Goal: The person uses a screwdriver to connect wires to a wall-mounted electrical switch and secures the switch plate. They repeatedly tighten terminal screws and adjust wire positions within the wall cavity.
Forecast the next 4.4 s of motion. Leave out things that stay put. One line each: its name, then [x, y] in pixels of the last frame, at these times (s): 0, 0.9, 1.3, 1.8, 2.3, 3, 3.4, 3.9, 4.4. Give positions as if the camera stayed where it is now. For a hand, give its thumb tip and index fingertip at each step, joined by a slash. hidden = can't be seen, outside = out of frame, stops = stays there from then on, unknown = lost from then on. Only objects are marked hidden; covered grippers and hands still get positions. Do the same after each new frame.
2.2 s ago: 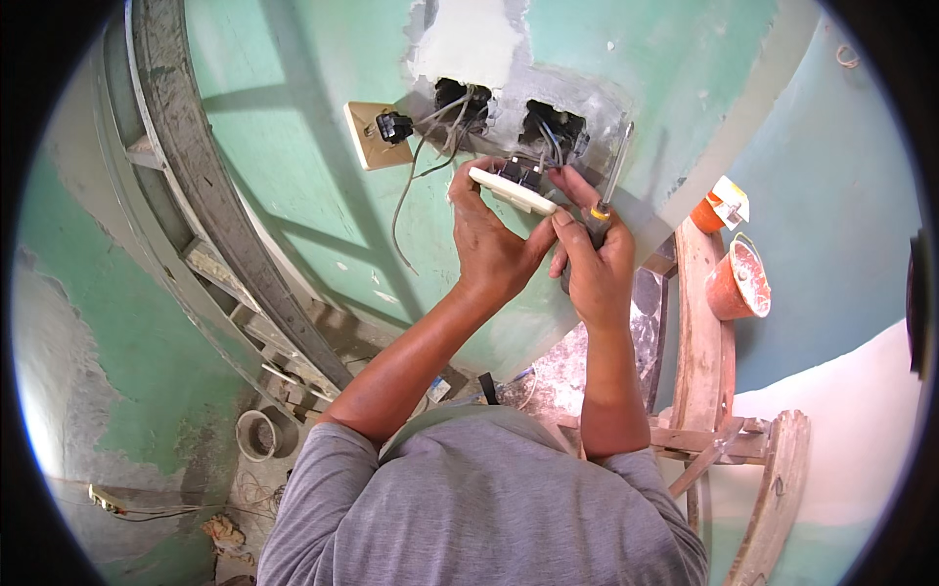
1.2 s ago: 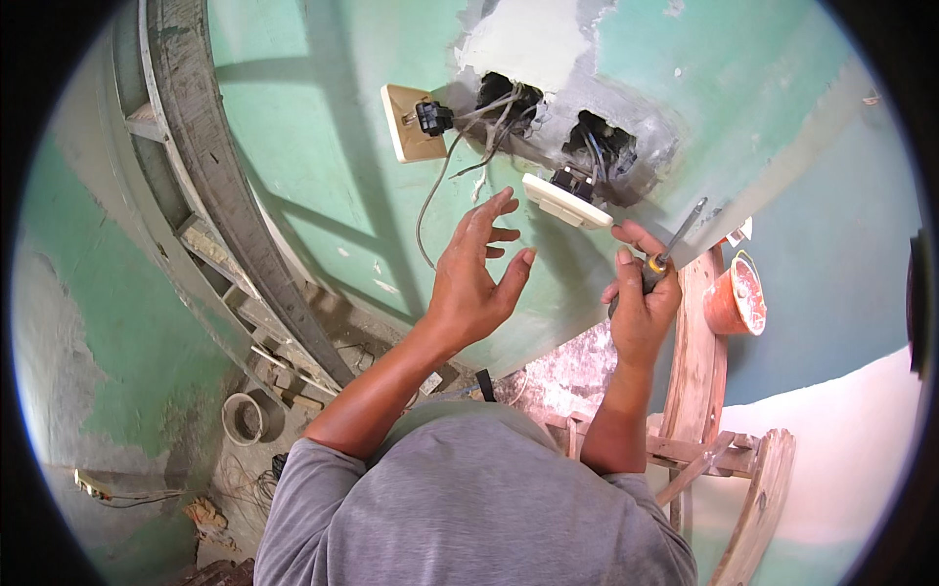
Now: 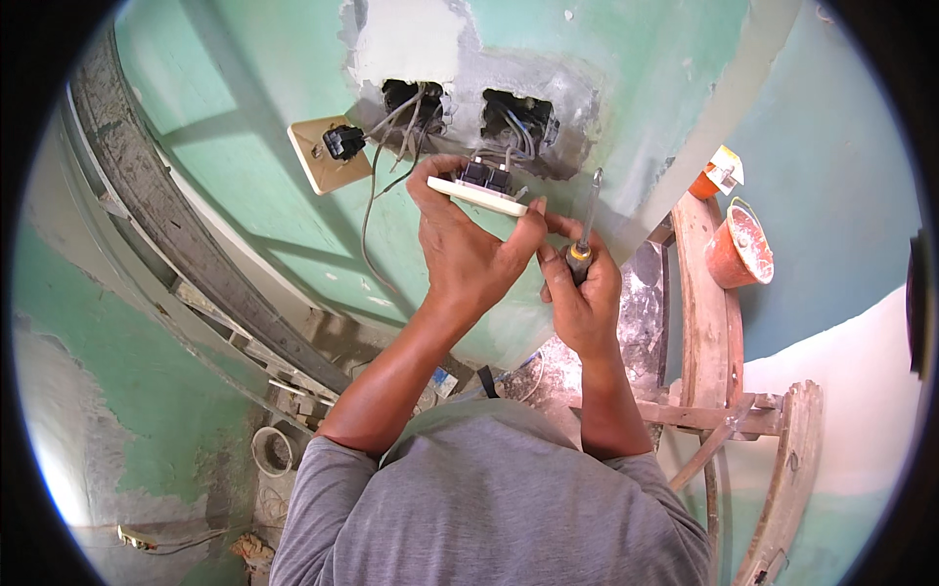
cream switch plate with black terminal block: [478, 192] [480, 193] [491, 186] [508, 189] [507, 187] [511, 181] [480, 152] [417, 141] [422, 136]
screwdriver with black and yellow handle: [581, 251] [598, 254] [596, 271] [611, 291] [596, 321] [592, 284] [555, 279] [523, 242] [507, 251]
left hand: [537, 205]/[455, 160] [529, 210]/[446, 154] [511, 224]/[455, 152] [502, 216]/[482, 166] [560, 229]/[437, 139] [497, 195]/[507, 136] [486, 195]/[442, 91] [463, 190]/[387, 98] [463, 187]/[416, 107]
right hand: [545, 250]/[546, 228] [558, 257]/[558, 232] [586, 300]/[586, 270] [595, 326]/[603, 288] [577, 353]/[580, 333] [579, 320]/[577, 299] [555, 316]/[558, 289] [530, 282]/[528, 261] [511, 304]/[524, 271]

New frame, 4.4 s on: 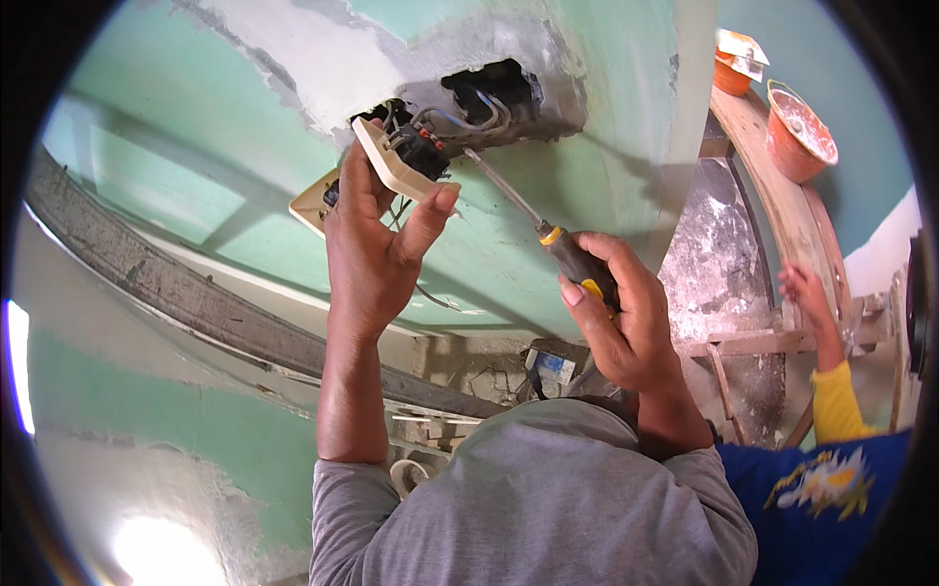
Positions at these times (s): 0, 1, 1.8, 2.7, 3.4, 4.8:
cream switch plate with black terminal block: [401, 158] [402, 164] [394, 192] [391, 201] [387, 200] [423, 207]
screwdriver with black and yellow handle: [549, 234] [550, 255] [548, 247] [552, 235] [560, 231] [571, 239]
left hand: [465, 190]/[390, 130] [465, 196]/[398, 136] [453, 218]/[363, 154] [446, 225]/[364, 152] [437, 219]/[354, 146] [442, 203]/[383, 175]
right hand: [573, 290]/[576, 247] [575, 311]/[584, 267] [589, 292]/[580, 245] [596, 272]/[580, 230] [603, 262]/[584, 227] [607, 272]/[593, 241]

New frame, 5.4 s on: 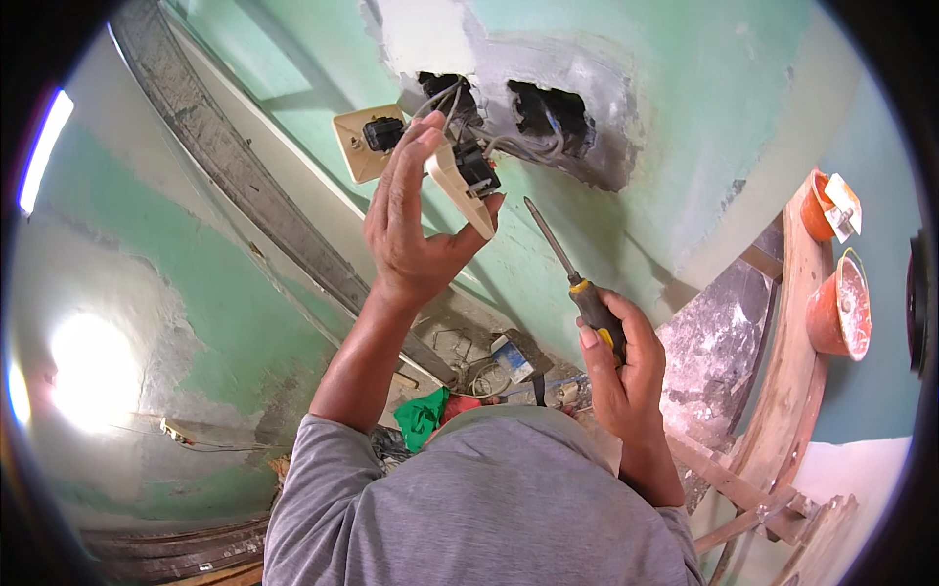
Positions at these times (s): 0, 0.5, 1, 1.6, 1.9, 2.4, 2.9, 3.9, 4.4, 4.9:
cream switch plate with black terminal block: [462, 182] [439, 170] [451, 176] [460, 183] [468, 186] [488, 190] [491, 187] [505, 191] stops
screwdriver with black and yellow handle: [578, 284] [587, 303] [598, 295] [585, 250] [581, 247] [598, 240] [621, 247] [600, 162] [580, 144] [635, 237]
bunch of grey and blue switch wires: [533, 149] [533, 149] [533, 149] [533, 149] [533, 149] [533, 149] [547, 152] [550, 152] [530, 152] [557, 146]
left hand: [493, 194]/[435, 123] [485, 208]/[427, 117] [494, 213]/[435, 123] [495, 208]/[436, 131] [502, 206]/[441, 137] [515, 203]/[450, 150] [508, 206]/[457, 128] [518, 207]/[469, 140] stops
right hand: [588, 332]/[596, 298] [568, 335]/[578, 313] [561, 292]/[564, 282] [549, 217]/[542, 180] [549, 212]/[543, 169] [564, 200]/[553, 174] [581, 195]/[574, 181] [597, 170]/[584, 140] [592, 146]/[572, 123] [596, 186]/[601, 176]

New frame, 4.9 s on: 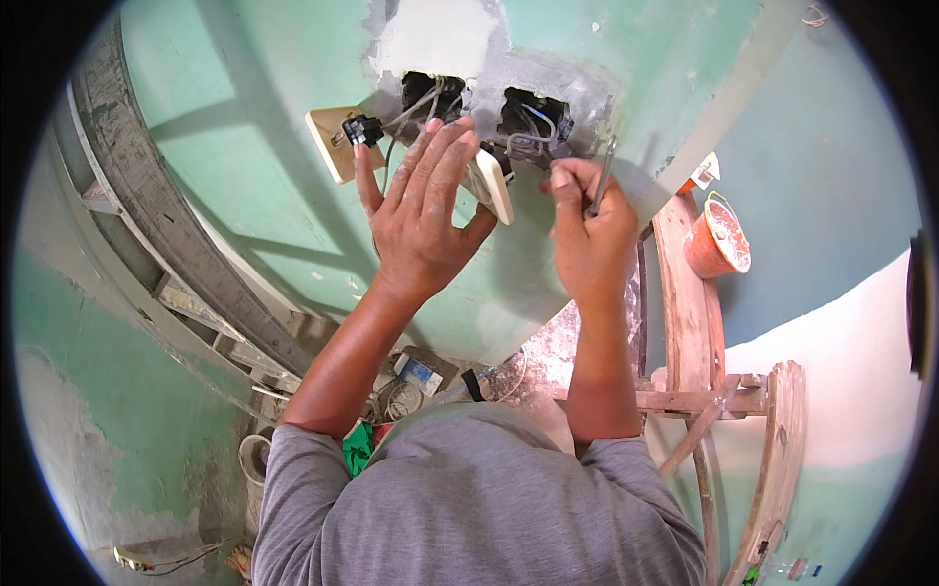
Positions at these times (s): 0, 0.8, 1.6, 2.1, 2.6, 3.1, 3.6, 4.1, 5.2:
cream switch plate with black terminal block: [491, 180] [491, 182] [486, 186] [484, 188] [466, 176] [477, 178] [487, 182] [486, 181] [481, 177]
screwdriver with black and yellow handle: [594, 207] [565, 219] [538, 209] [531, 213] [549, 195] [545, 194] [545, 196] [552, 189] [510, 173]
left hand: [484, 196]/[472, 133] [474, 196]/[474, 148] [478, 197]/[468, 152] [476, 200]/[465, 156] [481, 206]/[440, 128] [470, 201]/[451, 131] [463, 198]/[472, 146] [463, 202]/[466, 143] [459, 199]/[468, 139]
right hand: [560, 172]/[558, 165] [554, 169]/[533, 157] [533, 155]/[512, 165] [528, 158]/[503, 153] [520, 167]/[494, 150] [513, 164]/[492, 151] [515, 160]/[492, 155] [526, 154]/[499, 159] [518, 189]/[519, 190]

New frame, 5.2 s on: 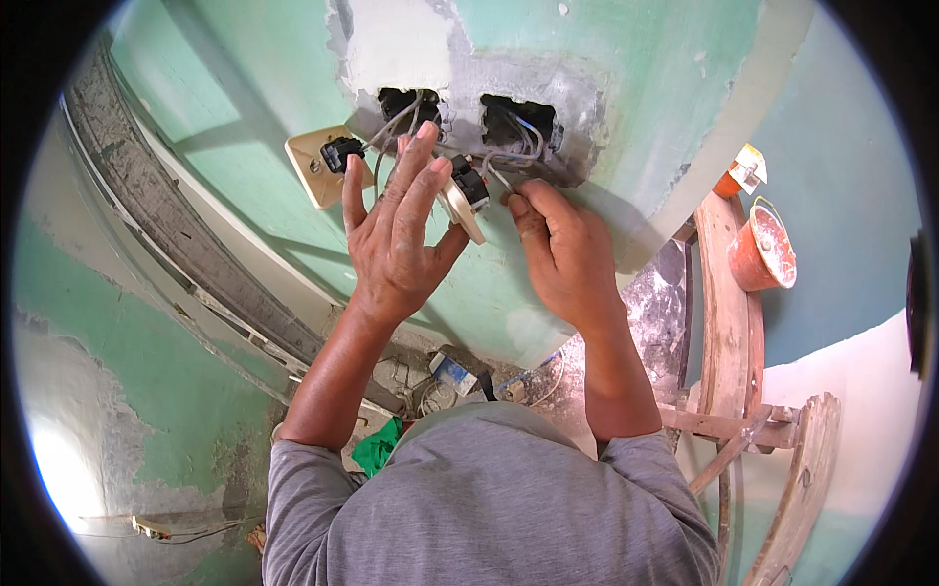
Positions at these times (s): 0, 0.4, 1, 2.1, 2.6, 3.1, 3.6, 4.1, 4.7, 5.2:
cream switch plate with black terminal block: [462, 198] [463, 194] [444, 188] [444, 188] [444, 188] [444, 188] [444, 188] [444, 188] [438, 179] [425, 188]
screwdriver with black and yellow handle: [509, 188] [503, 181] [581, 212] [585, 213] [576, 214] [566, 201] [550, 188] [540, 198] [515, 200] [470, 187]
loose grey and black wires: [413, 125] [413, 125] [413, 125] [420, 156] [412, 156] [419, 154] [411, 157] [405, 139] [405, 139] hidden
left hand: [458, 216]/[447, 157] [468, 220]/[446, 149] [408, 230]/[386, 191] [415, 185]/[408, 178] [409, 186]/[408, 178] [413, 182]/[411, 172] [408, 172]/[407, 160] [452, 236]/[401, 193] [467, 206]/[393, 137] [425, 197]/[393, 146]
right hand: [517, 206]/[520, 206] [513, 200]/[514, 198] [537, 172]/[534, 169] [530, 170]/[540, 161] [523, 178]/[534, 162] [524, 173]/[522, 156] [518, 172]/[520, 171] [504, 180]/[511, 170] [524, 222]/[511, 193] [484, 216]/[482, 190]

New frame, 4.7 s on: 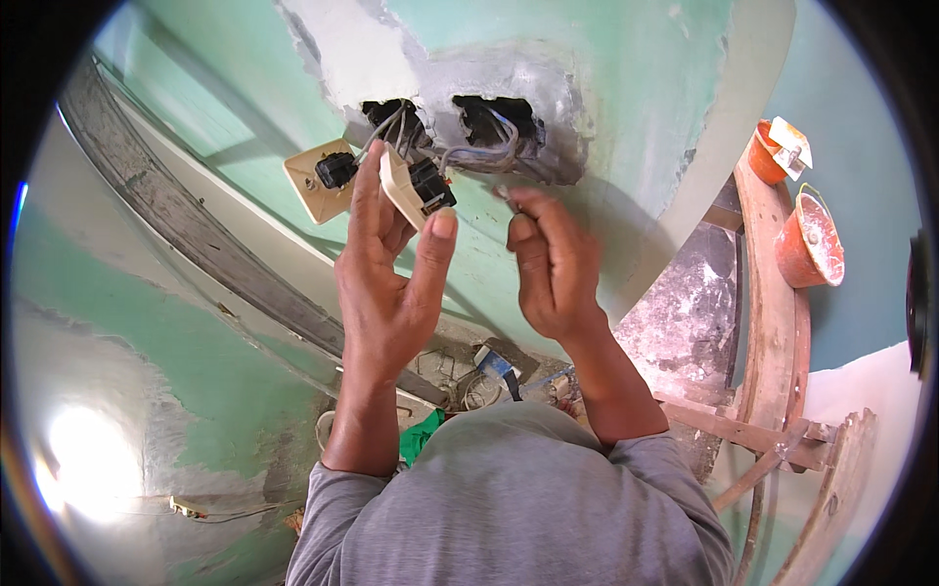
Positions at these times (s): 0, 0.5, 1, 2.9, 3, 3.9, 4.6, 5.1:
screwdriver with black and yellow handle: [509, 201] [466, 190] [464, 189] [461, 185] [460, 185] [467, 192] [459, 186] [461, 184]
left hand: [447, 215]/[377, 150] [403, 209]/[382, 157] [395, 214]/[382, 161] [438, 235]/[384, 151] [439, 236]/[387, 150] [416, 222]/[393, 157] [418, 221]/[390, 154] [426, 227]/[390, 149]
right hand: [519, 224]/[505, 193] [482, 219]/[478, 192] [478, 216]/[478, 204] [472, 209]/[475, 201] [473, 209]/[475, 202] [482, 218]/[486, 212] [470, 205]/[479, 207] [472, 202]/[480, 205]

